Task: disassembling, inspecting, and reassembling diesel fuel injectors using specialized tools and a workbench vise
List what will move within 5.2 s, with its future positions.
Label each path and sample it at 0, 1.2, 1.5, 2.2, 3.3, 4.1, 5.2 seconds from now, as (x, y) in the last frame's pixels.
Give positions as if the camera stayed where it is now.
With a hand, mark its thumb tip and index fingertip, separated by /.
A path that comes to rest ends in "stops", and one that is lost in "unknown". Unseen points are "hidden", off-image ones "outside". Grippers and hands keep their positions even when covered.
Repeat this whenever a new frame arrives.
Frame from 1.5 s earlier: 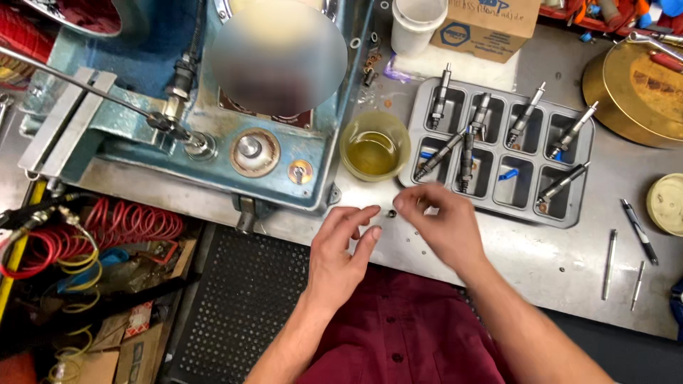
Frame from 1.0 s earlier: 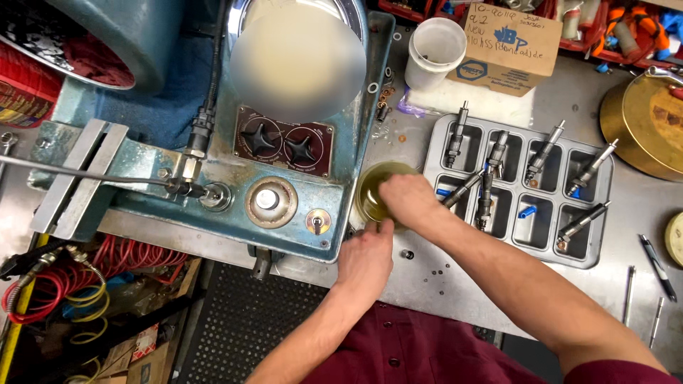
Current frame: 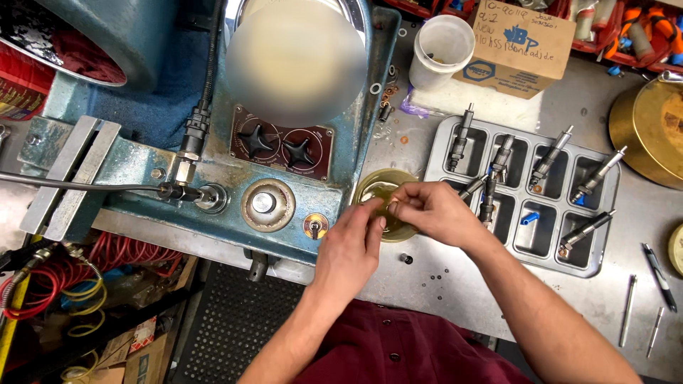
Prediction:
tiny metal shim: (390, 203) (413, 242) (476, 285) outside hidden hidden hidden
left hand: (380, 220)/(381, 200) (399, 248)/(410, 242) (473, 296)/(479, 285) outside outside outside outside
right hand: (395, 211)/(393, 214) (424, 248)/(421, 245) (484, 287)/(468, 288) outside outside outside outside

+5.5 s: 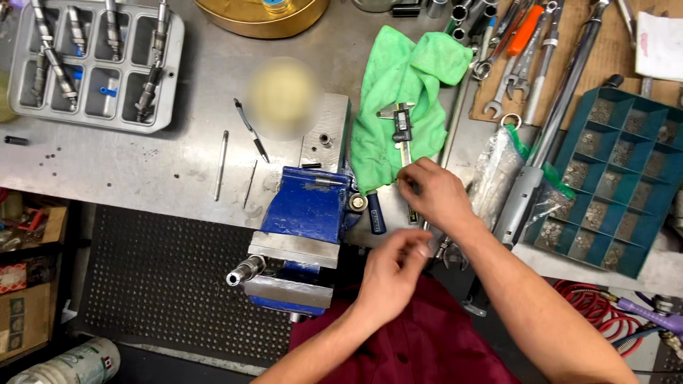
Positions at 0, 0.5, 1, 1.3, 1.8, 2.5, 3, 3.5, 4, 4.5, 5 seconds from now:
tiny metal shim: hidden hidden hidden hidden (402, 166) (399, 160) (401, 169) (403, 179) (359, 216) (279, 265) (260, 273)
left hand: (421, 248)/(429, 238) (393, 198)/(381, 185) (396, 174)/(396, 173) (391, 175)/(395, 169) (390, 167)/(391, 167) (389, 165)/(393, 166) (390, 171)/(395, 167) (406, 216)/(399, 196) (357, 304)/(376, 277) (184, 313)/(195, 306) (172, 282)/(194, 276)
right hand: (402, 183)/(401, 180) (391, 181)/(395, 178) (407, 169)/(410, 166) (402, 169)/(405, 167) (407, 168)/(397, 163) (408, 162)/(399, 158) (398, 162)/(397, 156) (408, 179)/(412, 161) (366, 220)/(365, 206) (283, 268)/(291, 252) (254, 278)/(265, 266)

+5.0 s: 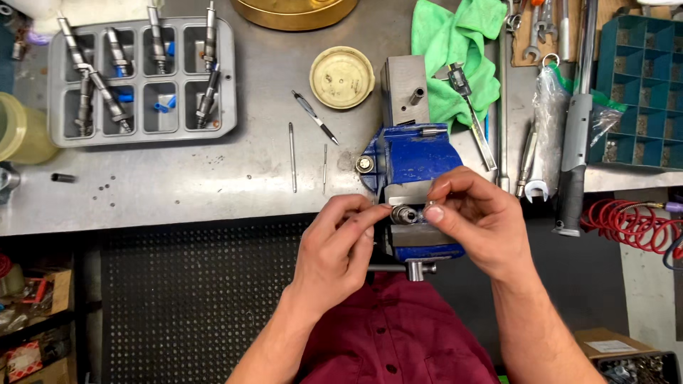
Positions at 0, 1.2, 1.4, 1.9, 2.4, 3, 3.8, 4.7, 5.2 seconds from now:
tiny metal shim: (430, 204) (408, 214) (420, 214) (429, 219) (410, 216) (415, 221) (247, 223) (241, 194) (237, 199)
left hand: (364, 223)/(392, 206) (388, 207)/(397, 199) (393, 216)/(398, 204) (402, 224)/(398, 211) (406, 221)/(402, 208) (383, 221)/(382, 213) (250, 181)/(246, 183) (239, 191)/(248, 192) (239, 197)/(253, 201)
right hand: (427, 209)/(433, 196) (414, 224)/(409, 216) (420, 219)/(422, 208) (427, 225)/(438, 214) (411, 225)/(410, 214) (416, 226)/(416, 219) (247, 227)/(251, 226) (239, 198)/(241, 189) (230, 201)/(226, 189)

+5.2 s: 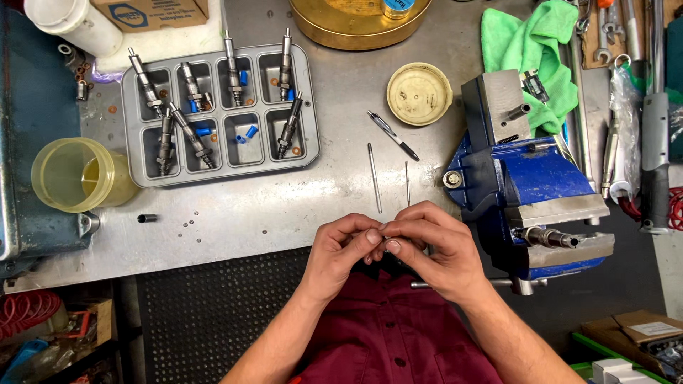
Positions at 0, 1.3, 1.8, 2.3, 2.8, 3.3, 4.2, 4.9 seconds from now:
tiny metal shim: (383, 236) (400, 251) (563, 266) (573, 241) hidden hidden hidden hidden
left hand: (379, 232)/(387, 233) (396, 256)/(400, 248) (519, 262)/(528, 256) (575, 245)/(579, 231) (581, 247)/(581, 233) (562, 245)/(562, 230) (503, 125)/(495, 121) (506, 154)/(500, 151)
right hand: (387, 240)/(383, 229) (404, 254)/(403, 251) (569, 265)/(574, 273) (583, 254)/(581, 243) (585, 256)/(588, 236) (596, 252)/(594, 238) (564, 127)/(555, 122) (524, 137)/(520, 133)

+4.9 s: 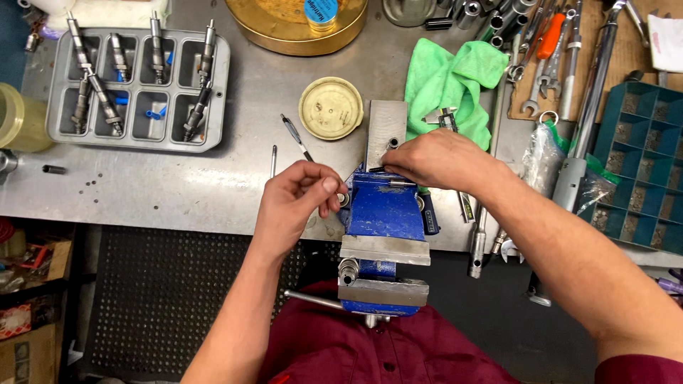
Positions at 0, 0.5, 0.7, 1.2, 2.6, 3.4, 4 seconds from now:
small black coil spring: (377, 169) (379, 165) (372, 185) (342, 274) hidden hidden hidden
small metal spring seat: (340, 195) (328, 222) (323, 238) hidden hidden hidden hidden
left hand: (335, 182)/(338, 178) (328, 229)/(327, 214) (322, 244)/(321, 231) (311, 261)/(314, 247) (339, 312)/(359, 306) (337, 282)/(337, 276) (354, 281)/(347, 290)
right hand: (393, 171)/(396, 167) (393, 166)/(403, 164) (391, 163)/(396, 163) (345, 280)/(333, 268) (368, 304)/(366, 302) (382, 283)/(385, 280) (409, 278)/(412, 279)

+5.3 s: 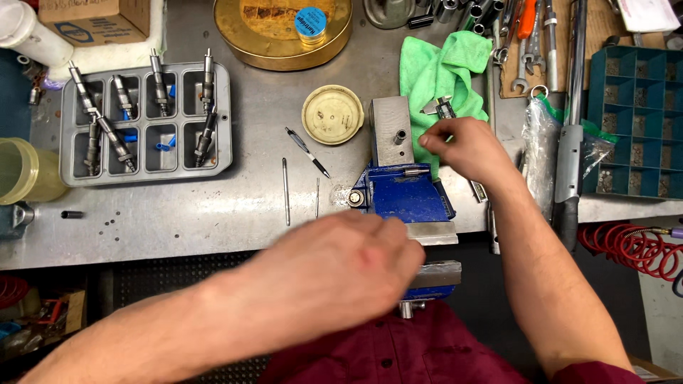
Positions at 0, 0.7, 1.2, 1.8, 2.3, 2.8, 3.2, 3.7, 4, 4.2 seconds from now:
blue-handled pick: hidden (479, 142) (504, 134) (502, 176) (406, 247) (406, 265) (400, 262) (389, 264) (423, 255) (453, 259)
small metal spring seat: hidden hidden hidden hidden hidden hidden hidden (379, 150) (376, 167) (371, 221)
left hand: (382, 259)/(383, 265) (368, 157)/(364, 152) (331, 185)/(326, 179) (340, 183)/(337, 188) (355, 184)/(355, 178) (379, 169)/(379, 165) (383, 161)/(376, 162) (378, 154)/(376, 152) (374, 177)/(374, 171) (368, 224)/(371, 215)
right hand: (421, 140)/(425, 147) (475, 155)/(488, 156) (503, 144)/(506, 147) (501, 196)/(524, 142) (403, 270)/(415, 265) (400, 282)/(395, 282) (399, 284)/(387, 270) (388, 288)/(377, 272) (409, 283)/(396, 269) (433, 281)/(429, 270)

